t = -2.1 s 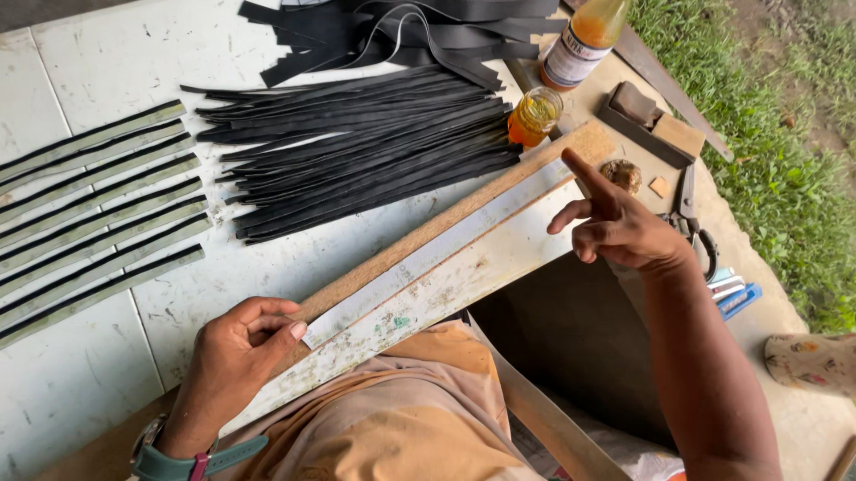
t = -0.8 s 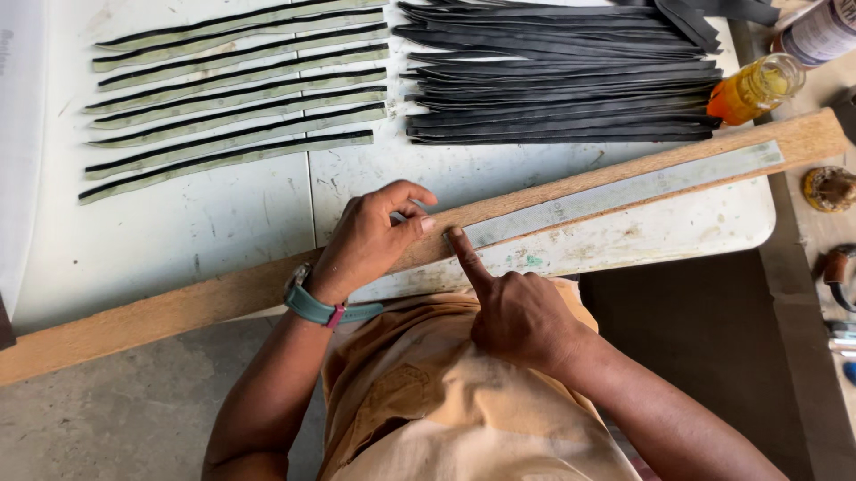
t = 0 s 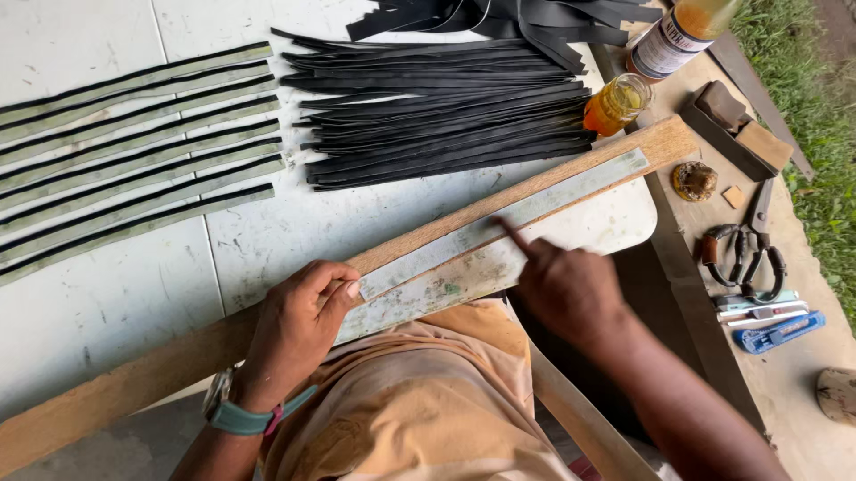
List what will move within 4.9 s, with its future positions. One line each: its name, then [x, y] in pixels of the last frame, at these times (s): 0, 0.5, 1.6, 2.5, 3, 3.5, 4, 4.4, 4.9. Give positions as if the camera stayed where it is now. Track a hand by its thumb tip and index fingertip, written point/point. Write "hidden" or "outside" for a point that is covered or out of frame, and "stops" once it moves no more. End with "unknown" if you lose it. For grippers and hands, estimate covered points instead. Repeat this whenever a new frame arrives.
pale grey-green fabric strip: [504, 223] [500, 225] [486, 227] [503, 228] [501, 229] [490, 236] [487, 232] [492, 227] [497, 216]
left hand: [359, 287]/[354, 271] [356, 296]/[353, 284] [338, 298]/[334, 280] [350, 297]/[341, 276] [347, 295]/[341, 276] [336, 300]/[336, 283] [342, 306]/[334, 277] [347, 295]/[343, 271] [345, 287]/[336, 263]
right hand: [540, 253]/[516, 203] [585, 233]/[574, 180] [632, 158]/[651, 90] [522, 306]/[502, 209] [561, 269]/[557, 240] [635, 230]/[646, 160] [654, 159]/[640, 103] [641, 133]/[606, 99] [612, 245]/[595, 155]

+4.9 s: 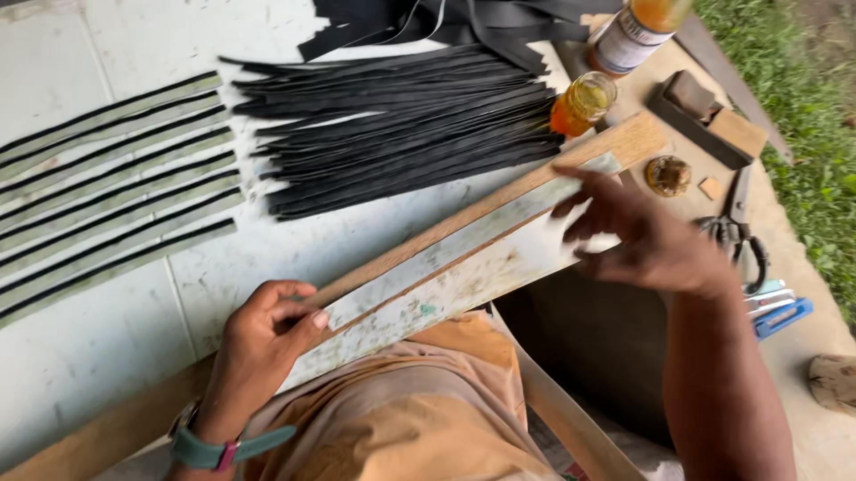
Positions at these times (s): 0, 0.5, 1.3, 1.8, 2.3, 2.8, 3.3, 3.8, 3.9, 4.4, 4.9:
pale grey-green fabric strip: [471, 238] [463, 248] [469, 239] [471, 232] [469, 238] [476, 234] [483, 236] [473, 238] [471, 238] [463, 254] [452, 252]
left hand: [321, 321]/[311, 295] [327, 324]/[316, 295] [330, 309]/[323, 292] [325, 302]/[309, 276] [324, 307]/[307, 279] [335, 304]/[319, 279] [306, 290]/[305, 274] [337, 326]/[328, 307] [339, 331]/[329, 312] [324, 333]/[309, 305] [294, 331]/[290, 313]
right hand: [583, 264]/[561, 175] [580, 148]/[625, 85] [622, 142]/[582, 107] [515, 324]/[494, 222] [450, 345]/[427, 252] [411, 358]/[397, 255] [414, 335]/[376, 284] [480, 272]/[464, 245] [490, 276]/[465, 234] [574, 238]/[563, 189] [617, 155]/[593, 103]

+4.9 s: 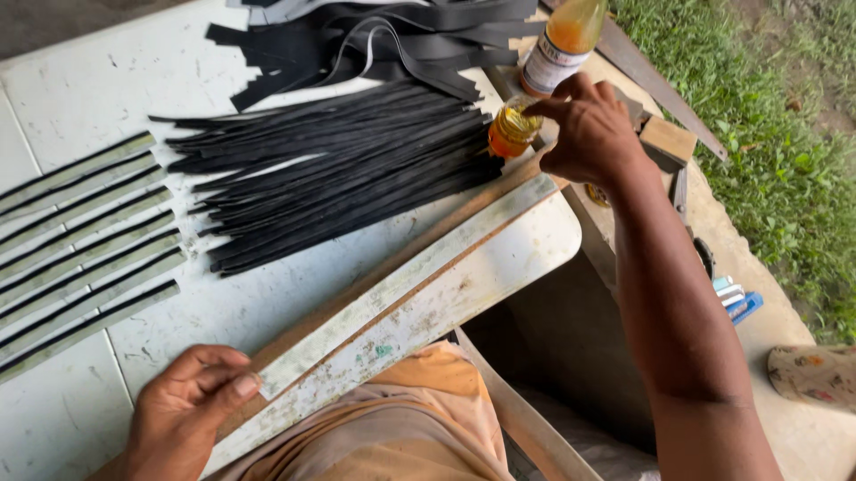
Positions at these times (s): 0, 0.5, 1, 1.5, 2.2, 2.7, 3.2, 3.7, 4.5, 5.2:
left hand: [248, 382]/[245, 363] [274, 385]/[264, 353] [264, 378]/[257, 352] [262, 379]/[254, 350] [250, 359]/[229, 337] [260, 363]/[236, 336] [264, 360]/[235, 337] [251, 356]/[231, 332] [256, 361]/[230, 334] [262, 355]/[244, 333]
right hand: [562, 167]/[533, 119] [567, 157]/[525, 119] [573, 247]/[551, 187] [562, 276]/[533, 222] [505, 314]/[492, 226] [453, 366]/[416, 288] [389, 407]/[351, 335] [546, 151]/[550, 122] [433, 366]/[412, 242] [341, 420]/[293, 332]

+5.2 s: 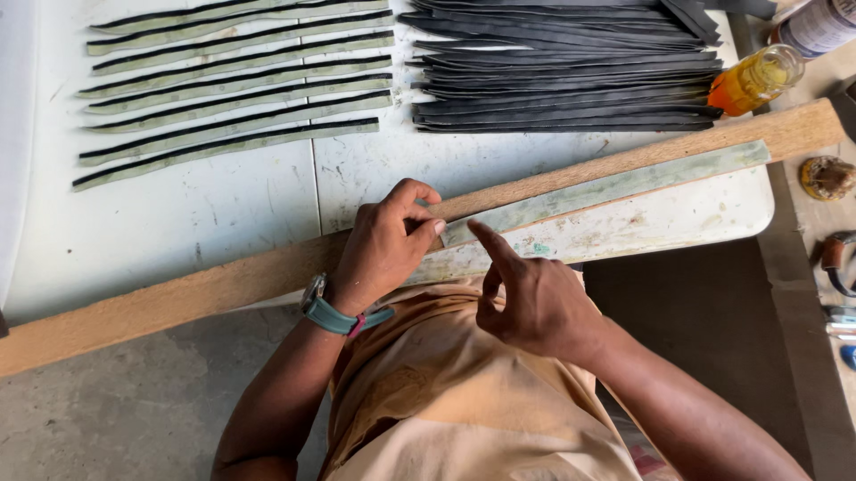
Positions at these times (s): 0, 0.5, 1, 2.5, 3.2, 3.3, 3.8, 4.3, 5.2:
pale grey-green fabric strip: [605, 190] [590, 185] [582, 190] [602, 198] [579, 192] [575, 192] [565, 193] [570, 191] [612, 173]
left hand: [441, 220]/[432, 195] [435, 229]/[429, 201] [431, 245]/[426, 228] [449, 232]/[440, 203] [419, 232]/[401, 199] [411, 236]/[392, 202] [402, 240]/[389, 204] [408, 235]/[392, 205] [444, 197]/[431, 161]
right hand: [488, 304]/[471, 210] [594, 248]/[595, 170] [597, 247]/[580, 173] [777, 106]/[782, 79] [773, 207]/[779, 142] [771, 205]/[774, 141] [767, 204]/[789, 132] [736, 218]/[748, 155] [568, 211]/[574, 84]

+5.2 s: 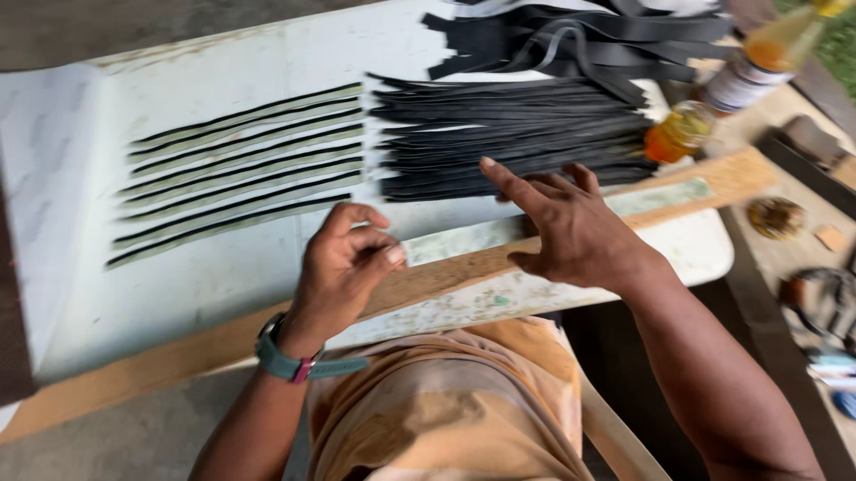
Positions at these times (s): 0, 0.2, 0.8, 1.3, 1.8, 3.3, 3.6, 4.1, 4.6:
pale grey-green fabric strip: [555, 222] [495, 216] [264, 286] [231, 294] [299, 294] stops
pale grey-white fabric strip: hidden hidden hidden hidden hidden [570, 42] [634, 186] [638, 221] [616, 220]
left hand: [398, 253]/[386, 225] [332, 247]/[316, 221] [123, 308]/[108, 286] [98, 328]/[99, 306] [76, 312]/[71, 288] [569, 49]/[570, 33] [589, 131]/[605, 126] [497, 233]/[504, 217] [478, 273]/[484, 242]
right hand: [511, 258]/[488, 158] [484, 215]/[450, 159] [457, 226]/[419, 168] [476, 207]/[453, 162] [496, 211]/[481, 163] [608, 181]/[674, 101] [588, 180]/[627, 59] [766, 245]/[735, 170] [813, 168]/[832, 132]

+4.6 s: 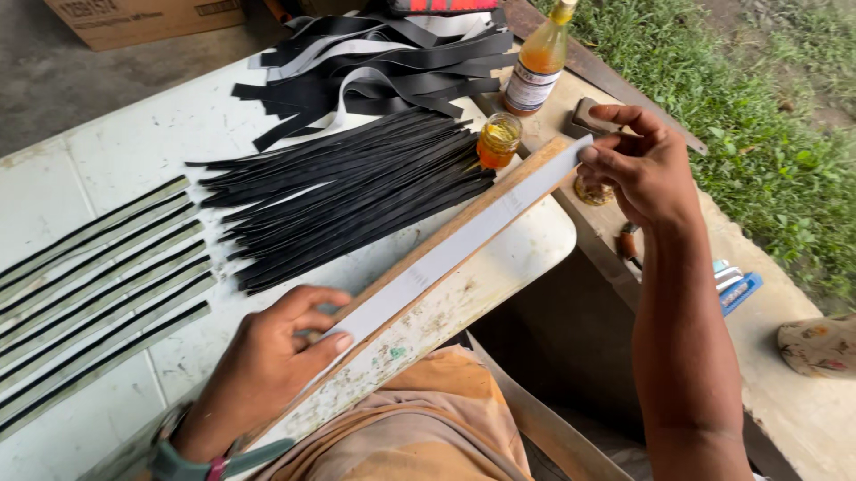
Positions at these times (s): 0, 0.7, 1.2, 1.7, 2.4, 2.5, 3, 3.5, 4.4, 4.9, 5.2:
pale grey-white fabric strip: [459, 243] [440, 267] [442, 274] [438, 268] [442, 272] [440, 271] [443, 269] [441, 268] [434, 257] [433, 262] [427, 272]
left hand: [348, 340]/[348, 305] [331, 349]/[323, 344] [329, 360]/[337, 354] [329, 359]/[332, 351] [325, 365]/[321, 353] [323, 362]/[321, 350] [326, 361]/[310, 343] [325, 354]/[304, 338] [337, 360]/[311, 346] [335, 363]/[323, 352] [324, 370]/[312, 352]
right hand: [590, 152]/[593, 119] [579, 162]/[600, 112] [529, 152]/[485, 147] [554, 163]/[508, 142] [574, 234]/[552, 168] [570, 236]/[549, 169] [526, 292]/[493, 214] [466, 343]/[423, 265] [407, 369]/[366, 317] [440, 319]/[409, 277] [538, 198]/[532, 167]

